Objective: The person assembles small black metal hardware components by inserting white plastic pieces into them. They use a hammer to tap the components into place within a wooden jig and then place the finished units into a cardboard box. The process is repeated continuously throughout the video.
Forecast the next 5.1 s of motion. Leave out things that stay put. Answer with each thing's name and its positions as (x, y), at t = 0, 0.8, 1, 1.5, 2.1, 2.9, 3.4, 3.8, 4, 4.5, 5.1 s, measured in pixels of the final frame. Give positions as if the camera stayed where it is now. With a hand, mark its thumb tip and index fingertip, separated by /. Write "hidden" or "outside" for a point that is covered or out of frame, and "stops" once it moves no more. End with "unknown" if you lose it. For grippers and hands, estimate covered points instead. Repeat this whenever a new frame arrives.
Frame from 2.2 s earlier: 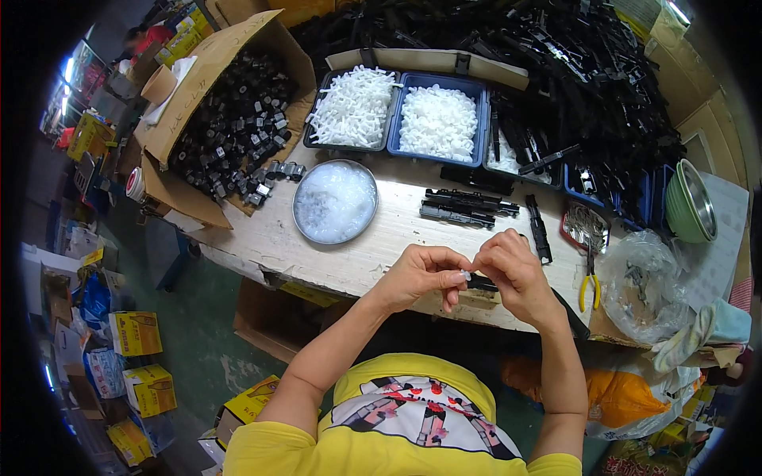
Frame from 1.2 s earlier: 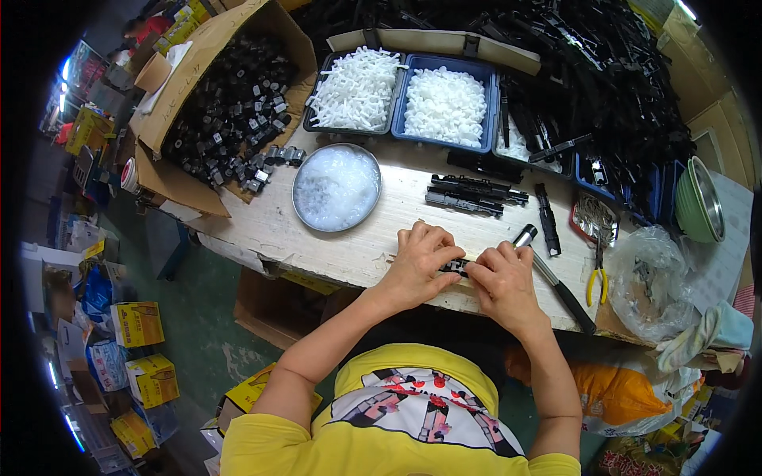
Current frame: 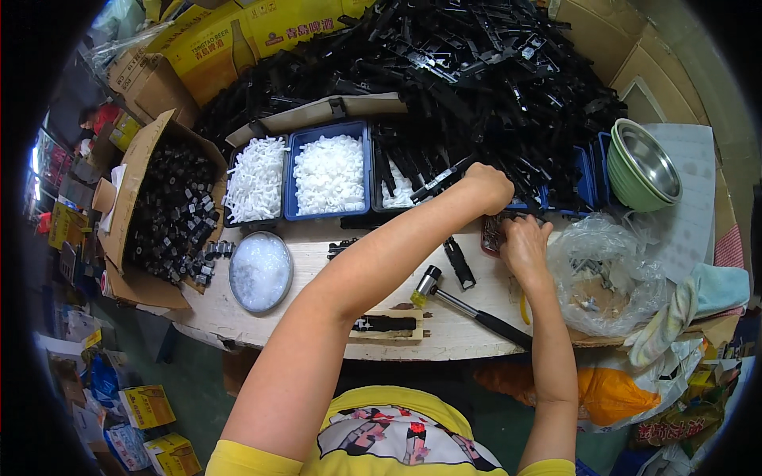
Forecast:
small white plastic insert: hidden (472, 205) (427, 265) (393, 305) (381, 314) (369, 320) hidden hidden hidden hidden hidden
left hand: (489, 201)/(491, 199) (464, 200)/(469, 195) (416, 266)/(423, 256) (385, 307)/(388, 297) (375, 316)/(372, 306) (366, 326)/(364, 316) (377, 328)/(374, 324) (376, 327)/(372, 323) (379, 328)/(373, 322) (382, 329)/(382, 319) (270, 186)/(269, 179)
right hand: (506, 243)/(504, 233) (499, 241)/(497, 238) (466, 269)/(461, 263) (410, 301)/(399, 296) (396, 322)/(391, 314) (397, 322)/(393, 319) (394, 328)/(389, 323) (399, 324)/(393, 318) (411, 312)/(410, 305) (600, 294)/(610, 279) (599, 289)/(604, 292)

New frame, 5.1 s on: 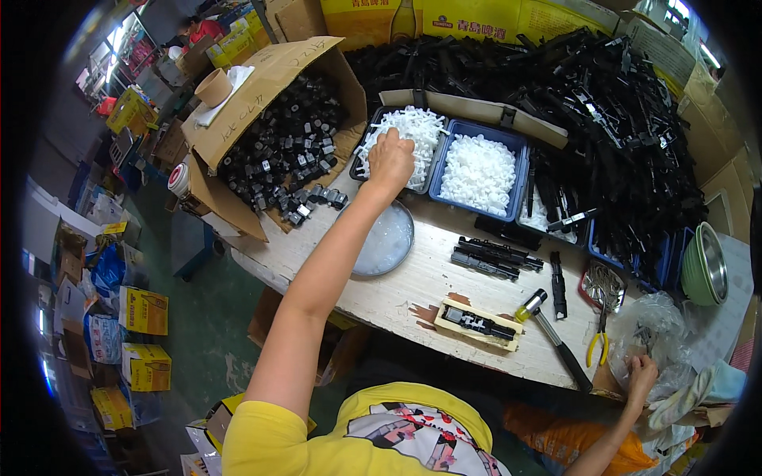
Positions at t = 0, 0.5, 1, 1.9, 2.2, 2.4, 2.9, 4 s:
white plastic pin: hidden (418, 142) (341, 219) (348, 221) (339, 224) (410, 256) (469, 309) (480, 322)
flat metal strip: hidden hidden (644, 352) (600, 319) (573, 325) (515, 319) (489, 320) (499, 329)
left hand: (407, 157)/(408, 150) (408, 148)/(415, 142) (345, 217)/(342, 212) (341, 223)/(345, 218) (333, 223)/(335, 216) (404, 265)/(410, 255) (464, 314)/(467, 305) (477, 330)/(483, 311)
right hand: (636, 360)/(639, 364) (637, 363)/(640, 356) (642, 357)/(646, 353) (601, 338)/(606, 329) (574, 336)/(579, 329) (521, 332)/(526, 322) (496, 333)/(500, 323) (510, 338)/(512, 326)

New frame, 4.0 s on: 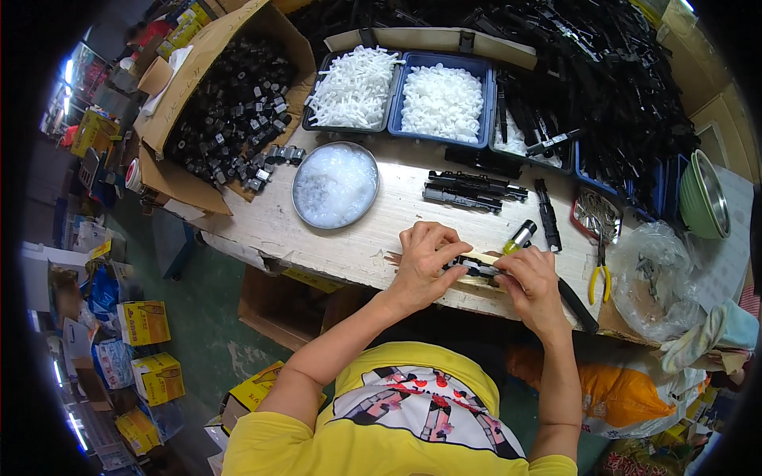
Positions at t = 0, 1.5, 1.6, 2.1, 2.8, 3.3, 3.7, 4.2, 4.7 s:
hammer with yellow tip and black grip: (561, 286) (561, 286) (561, 286) (561, 286) (550, 273) (548, 284) (546, 315) (534, 306) (517, 278)
black latch cover plate: (548, 215) (554, 208) (572, 231) (490, 265) (472, 265) (470, 265) (468, 264) (470, 265) (463, 263)
left hand: (464, 273)/(466, 252) (454, 275)/(461, 269) (457, 274)/(463, 267) (456, 279)/(466, 258) (437, 275)/(462, 265) (430, 274)/(465, 265) (434, 277)/(466, 264) (430, 274)/(462, 263) (433, 266)/(451, 233)
right hand: (501, 279)/(501, 265) (550, 211)/(559, 203) (565, 220)/(574, 205) (506, 277)/(515, 251) (540, 274)/(545, 259) (538, 284)/(542, 268) (529, 309)/(536, 293) (520, 292)/(527, 291) (494, 257)/(502, 257)

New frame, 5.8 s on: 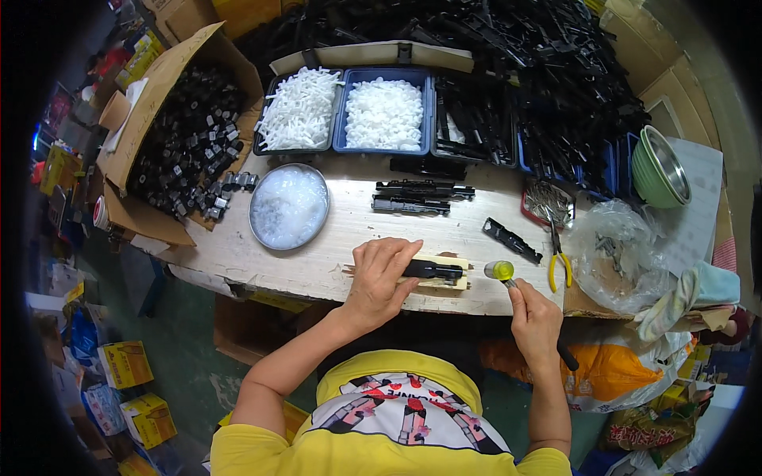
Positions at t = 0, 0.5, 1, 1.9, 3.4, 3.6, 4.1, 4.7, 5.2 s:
hammer with yellow tip and black grip: (530, 312) (508, 278) stops
yellow-handled pliers: (557, 255) (555, 257) (489, 294) (415, 318) (562, 243) stops
black latch housing: (426, 273) (394, 234) (400, 272) (346, 334) hidden hidden hidden hidden hidden
black latch cover plate: (426, 269) (396, 236) (398, 272) (344, 336) hidden hidden hidden hidden hidden
black latch housing: (411, 207) (411, 207) (411, 207) (411, 207) (411, 207) (411, 207) (412, 222) (407, 267) (406, 267)
gray metal latch head: hidden hidden hidden hidden (222, 244) (264, 256) (345, 257) (380, 259) (392, 266)
left hand: (412, 283)/(418, 245) (386, 230)/(390, 201) (410, 275)/(418, 259) (364, 310)/(375, 313) (212, 243)/(217, 231) (253, 254)/(263, 239) (338, 257)/(344, 248) (378, 259)/(380, 254) (391, 266)/(388, 259)
right hand: (513, 291)/(516, 283) (550, 267)/(559, 260) (480, 296)/(485, 292) (415, 332)/(425, 320) (491, 195)/(490, 188) (459, 210)/(453, 201) (421, 238)/(413, 230) (427, 275)/(420, 273) (422, 275)/(415, 271)

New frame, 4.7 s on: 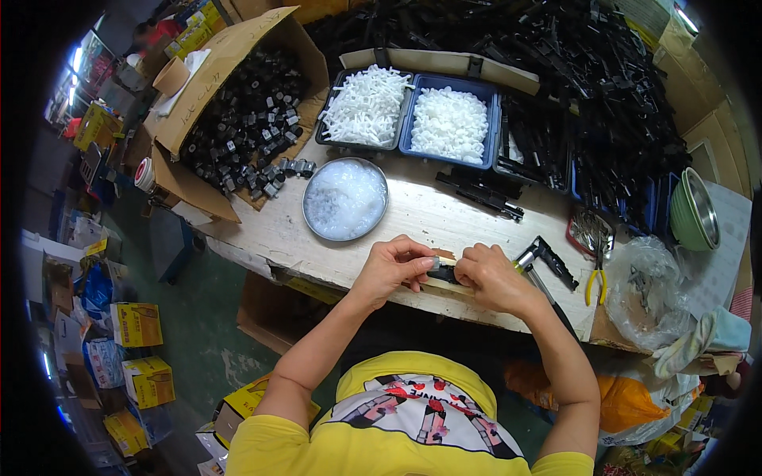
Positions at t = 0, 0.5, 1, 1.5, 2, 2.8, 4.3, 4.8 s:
small white plastic insert: hidden hidden hidden hidden hidden (446, 146) (469, 268) (460, 263)
left hand: (431, 263)/(433, 258) (440, 271)/(438, 265) (443, 269)/(437, 267) (447, 225)/(440, 219) (454, 133)/(442, 124) (449, 149)/(456, 142) (466, 276)/(474, 258) (455, 269)/(460, 247)
right hand: (473, 286)/(466, 282) (468, 284)/(462, 280) (465, 285)/(461, 279) (594, 273)/(603, 267) (586, 249)/(592, 241) (595, 241)/(593, 237) (493, 268)/(494, 260) (473, 270)/(476, 268)

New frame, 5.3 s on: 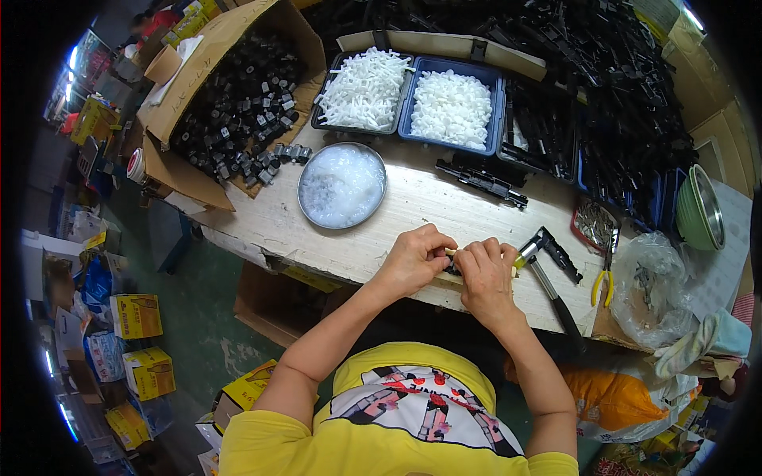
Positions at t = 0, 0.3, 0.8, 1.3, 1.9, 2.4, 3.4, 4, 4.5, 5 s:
black latch housing: (456, 267) (474, 270) (479, 272) (479, 272) (479, 272) (479, 272) (467, 269) stops
small white plastic insert: hidden hidden hidden (521, 144) (506, 263) (484, 256) (462, 265) hidden hidden hidden
left hand: (448, 263)/(456, 248) (455, 259)/(457, 246) (505, 151)/(505, 150) (500, 154)/(504, 155) (498, 262)/(504, 258) (472, 259)/(480, 253) (455, 279)/(461, 262) (565, 186)/(571, 184) (582, 170)/(586, 173) (570, 173)/(579, 176)
right hand: (464, 268)/(460, 259) (527, 245)/(527, 238) (585, 233)/(589, 228) (594, 227)/(594, 222) (519, 247)/(516, 249) (490, 258)/(492, 251) (486, 276)/(481, 268) (596, 242)/(596, 236) (590, 237)/(590, 235) (585, 236)/(585, 233)

